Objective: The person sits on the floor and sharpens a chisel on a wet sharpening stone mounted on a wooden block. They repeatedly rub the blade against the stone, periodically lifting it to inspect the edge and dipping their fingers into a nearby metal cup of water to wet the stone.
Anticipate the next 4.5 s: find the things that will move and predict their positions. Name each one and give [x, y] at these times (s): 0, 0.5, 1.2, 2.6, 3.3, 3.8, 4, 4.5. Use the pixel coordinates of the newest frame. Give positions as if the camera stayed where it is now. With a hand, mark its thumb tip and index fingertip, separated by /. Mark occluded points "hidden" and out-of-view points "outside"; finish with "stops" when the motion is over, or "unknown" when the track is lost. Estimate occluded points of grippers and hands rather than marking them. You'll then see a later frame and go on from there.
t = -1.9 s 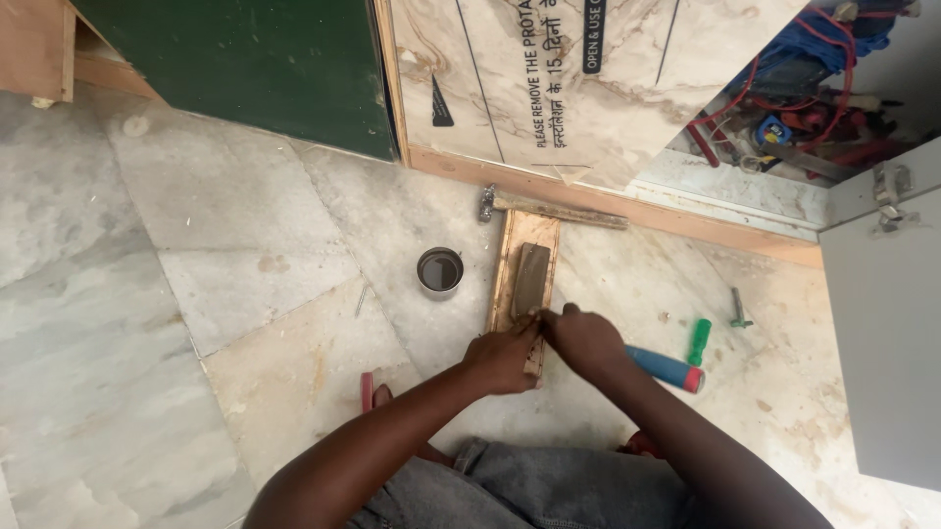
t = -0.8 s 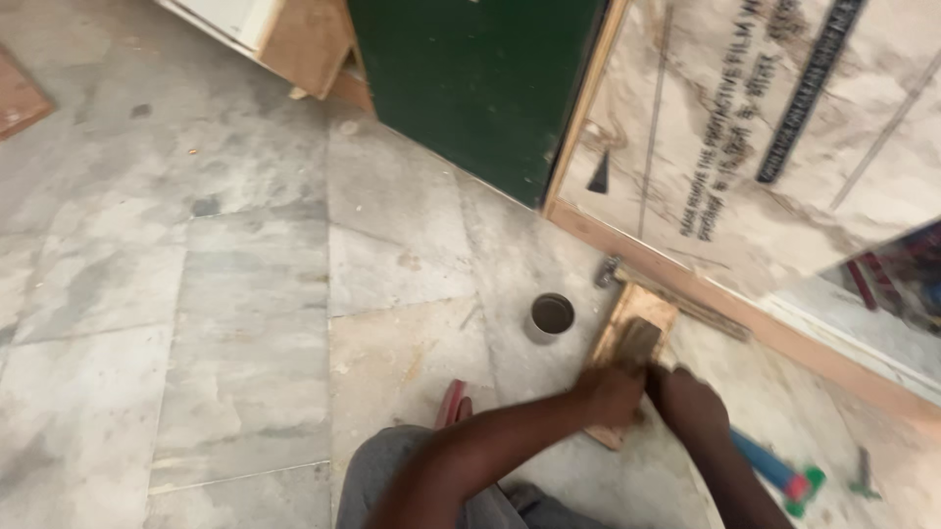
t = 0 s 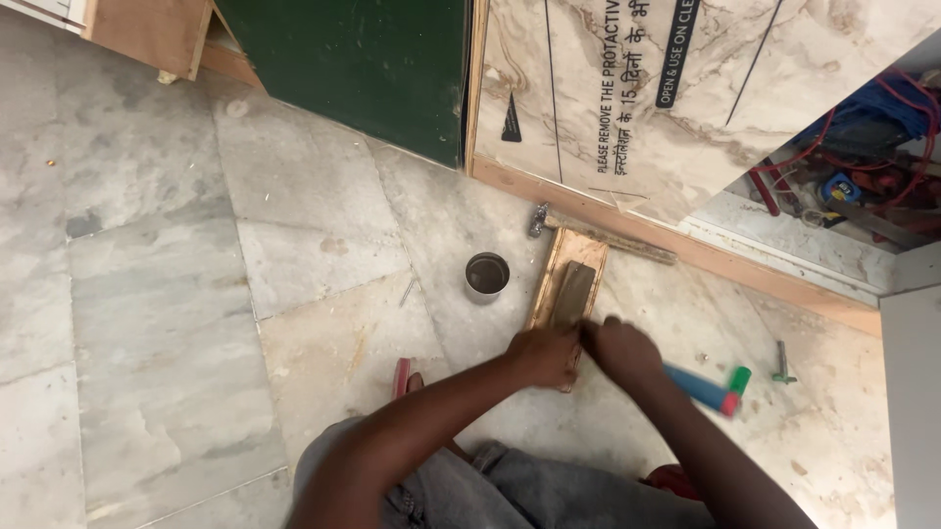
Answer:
chisel with blue and red handle: [656, 369] [651, 366] [648, 367] [669, 359] [632, 384] [614, 376] [646, 381] [573, 269]
left hand: [572, 378]/[576, 335] [570, 384]/[576, 333] [568, 376]/[578, 325] [608, 317]/[598, 276] [611, 340]/[604, 343] [572, 318]/[567, 324] [576, 375]/[556, 359] [598, 365]/[581, 344]
right hand: [584, 338]/[585, 327] [581, 336]/[586, 330] [586, 333]/[587, 322] [648, 297]/[637, 292] [650, 330]/[614, 337] [602, 336]/[593, 323] [606, 340]/[607, 327] [509, 259]/[510, 255]

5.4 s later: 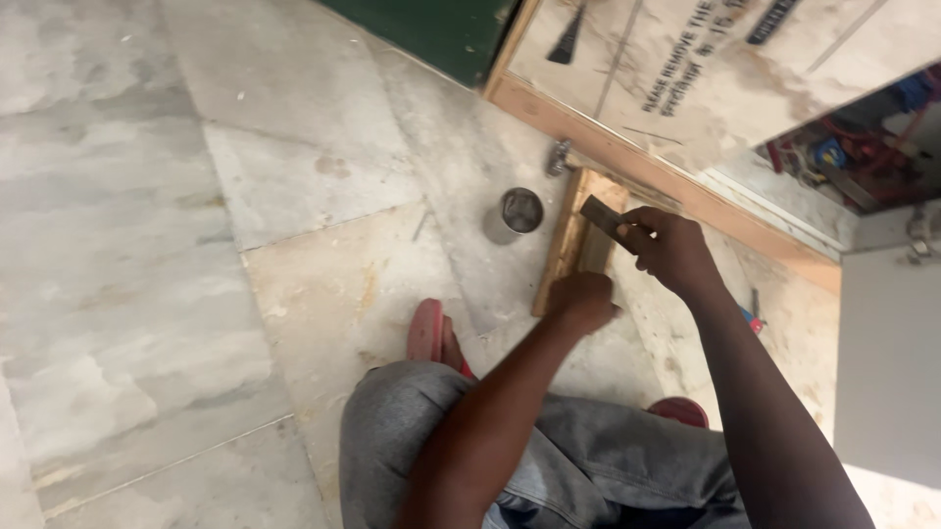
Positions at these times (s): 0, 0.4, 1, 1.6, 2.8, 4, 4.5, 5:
chisel with blue and red handle: [673, 264] [720, 317] [714, 331] [679, 334] [677, 303] [676, 314] [672, 308] [667, 302]
left hand: [620, 314]/[599, 302] [580, 287]/[573, 282] [573, 274]/[571, 271] [602, 268]/[587, 269] [607, 332]/[603, 277] [587, 343]/[597, 275] [584, 335]/[592, 277] [586, 315]/[597, 264]
right hand: [620, 232]/[620, 227] [667, 276]/[668, 269] [674, 285]/[676, 278] [639, 292]/[640, 277] [618, 286]/[610, 269] [610, 296]/[601, 281] [609, 286]/[604, 273] [612, 276]/[607, 264]

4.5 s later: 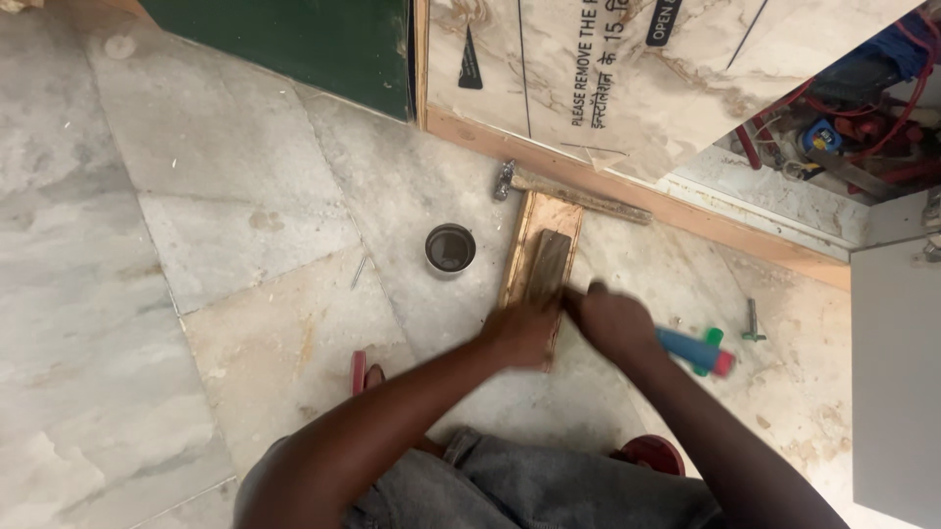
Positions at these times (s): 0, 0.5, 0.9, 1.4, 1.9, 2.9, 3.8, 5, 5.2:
chisel with blue and red handle: [641, 331] [636, 324] [638, 351] [638, 353] [646, 346] [648, 335] [645, 348] [650, 309] [643, 366]
left hand: [545, 365]/[554, 297] [546, 342]/[558, 283] [540, 381]/[557, 313] [543, 383]/[562, 315] [551, 378]/[569, 308] [567, 365]/[580, 305] [552, 376]/[566, 307] [576, 337]/[582, 275] [562, 390]/[573, 318]
right hand: [566, 311]/[563, 294] [568, 300]/[567, 284] [573, 320]/[564, 301] [581, 330]/[576, 317] [585, 323]/[580, 312] [594, 314]/[589, 302] [577, 326]/[574, 318] [586, 289]/[589, 279] [582, 332]/[579, 317]

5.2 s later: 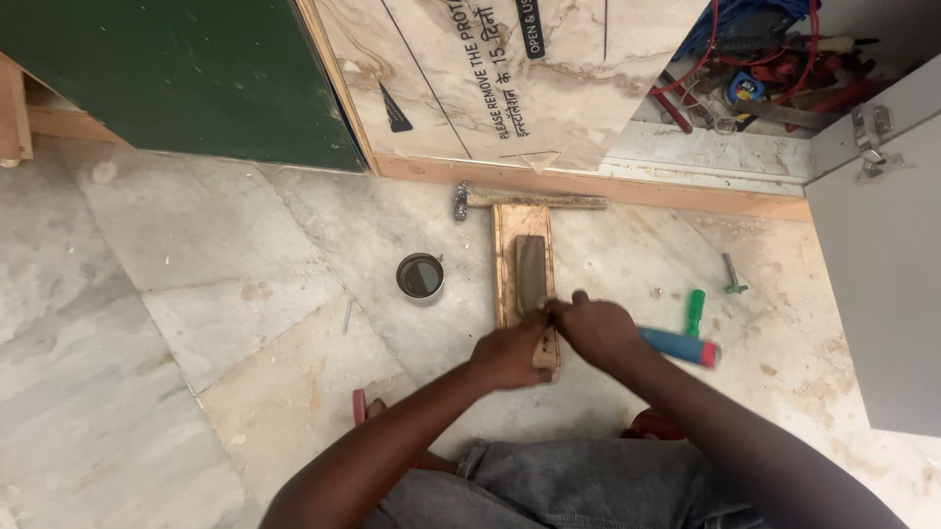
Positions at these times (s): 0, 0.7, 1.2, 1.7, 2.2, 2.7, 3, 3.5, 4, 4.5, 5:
chisel with blue and red handle: [625, 331] [625, 326] [628, 332] [619, 315] [618, 291] [619, 275] [626, 297] [618, 273] [615, 253] [612, 249] [611, 241]
left hand: [554, 373]/[550, 301] [549, 369]/[546, 296] [547, 381]/[542, 305] [547, 355]/[539, 294] [555, 335]/[543, 271] [553, 323]/[542, 262] [567, 362]/[537, 294] [577, 339]/[537, 284] [569, 304]/[532, 255] [567, 300]/[531, 249] [560, 291]/[530, 243]
right hand: [560, 313]/[555, 299] [563, 310]/[555, 296] [557, 321]/[551, 303] [554, 303]/[552, 294] [550, 281]/[554, 274] [545, 271]/[545, 256] [552, 304]/[544, 287] [548, 287]/[540, 271] [545, 262]/[534, 250] [542, 259]/[535, 251] [542, 250]/[531, 238]

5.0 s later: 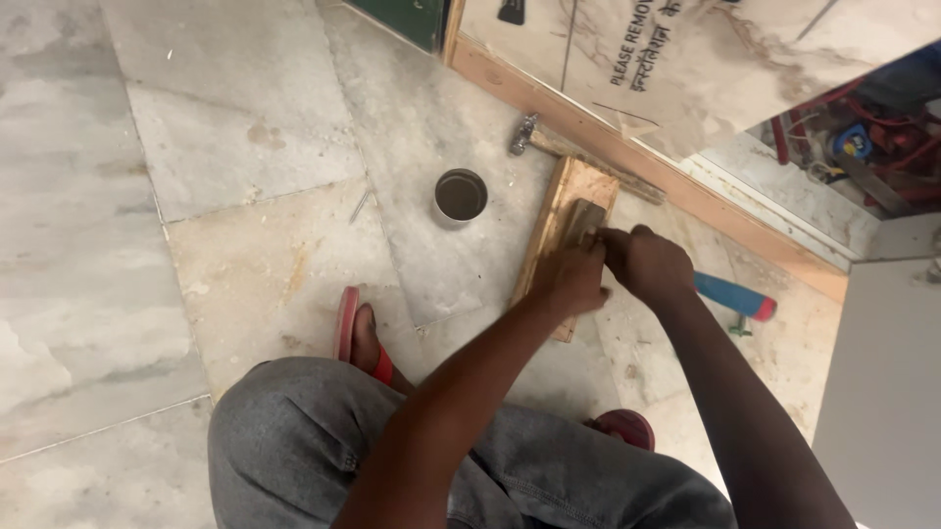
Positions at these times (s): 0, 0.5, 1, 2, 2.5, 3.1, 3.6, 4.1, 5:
chisel with blue and red handle: [681, 275] [674, 291] [678, 317] [670, 334] [665, 335] [667, 351] [663, 324] [664, 315] [673, 301]
left hand: [603, 298]/[595, 238] [595, 312]/[593, 246] [589, 344]/[590, 272] [576, 359]/[576, 289] [570, 354]/[579, 286] [571, 364]/[580, 297] [568, 341]/[579, 274] [573, 333]/[584, 266] [579, 309]/[594, 246]
right hand: [607, 251]/[600, 234] [601, 260]/[596, 244] [600, 289]/[597, 274] [592, 307]/[587, 287] [592, 302]/[589, 285] [593, 316]/[589, 295] [590, 293]/[588, 276] [592, 281]/[590, 268] [602, 265]/[601, 247]

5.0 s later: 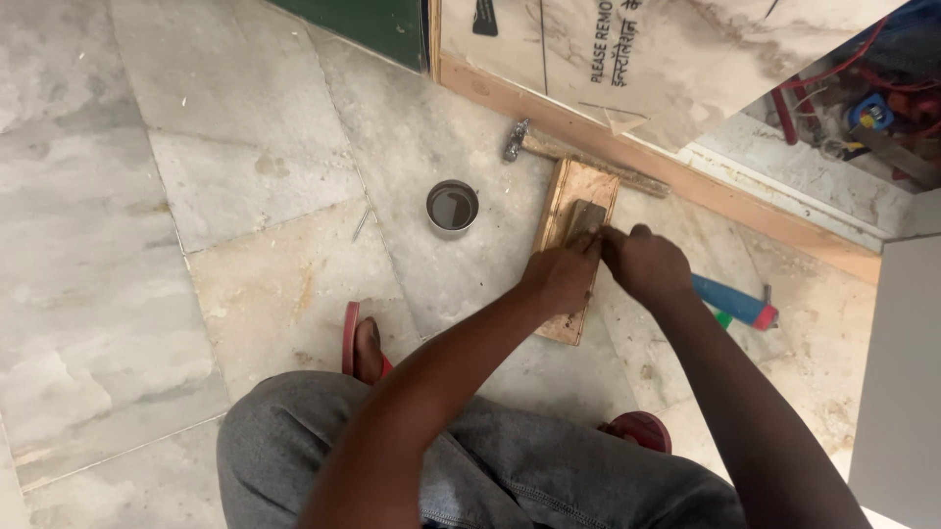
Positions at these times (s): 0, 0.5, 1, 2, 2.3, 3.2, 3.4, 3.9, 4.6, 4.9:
chisel with blue and red handle: [681, 278] [679, 279] [679, 291] [683, 315] [686, 280] [681, 290] [680, 287] [697, 266] [637, 347] [627, 351]
left hand: [585, 296]/[594, 232] [584, 305]/[590, 243] [584, 332]/[587, 265] [583, 353]/[583, 286] [604, 305]/[601, 243] [596, 322]/[597, 247] [594, 308]/[594, 246] [607, 296]/[606, 244] [622, 303]/[618, 301] [616, 302]/[612, 301]
right hand: [603, 249]/[602, 231] [602, 251]/[599, 232] [594, 273]/[593, 254] [599, 297]/[590, 277] [610, 252]/[605, 238] [602, 266]/[600, 255] [602, 259]/[599, 245] [619, 245]/[619, 240] [680, 288]/[620, 289] [670, 293]/[614, 296]

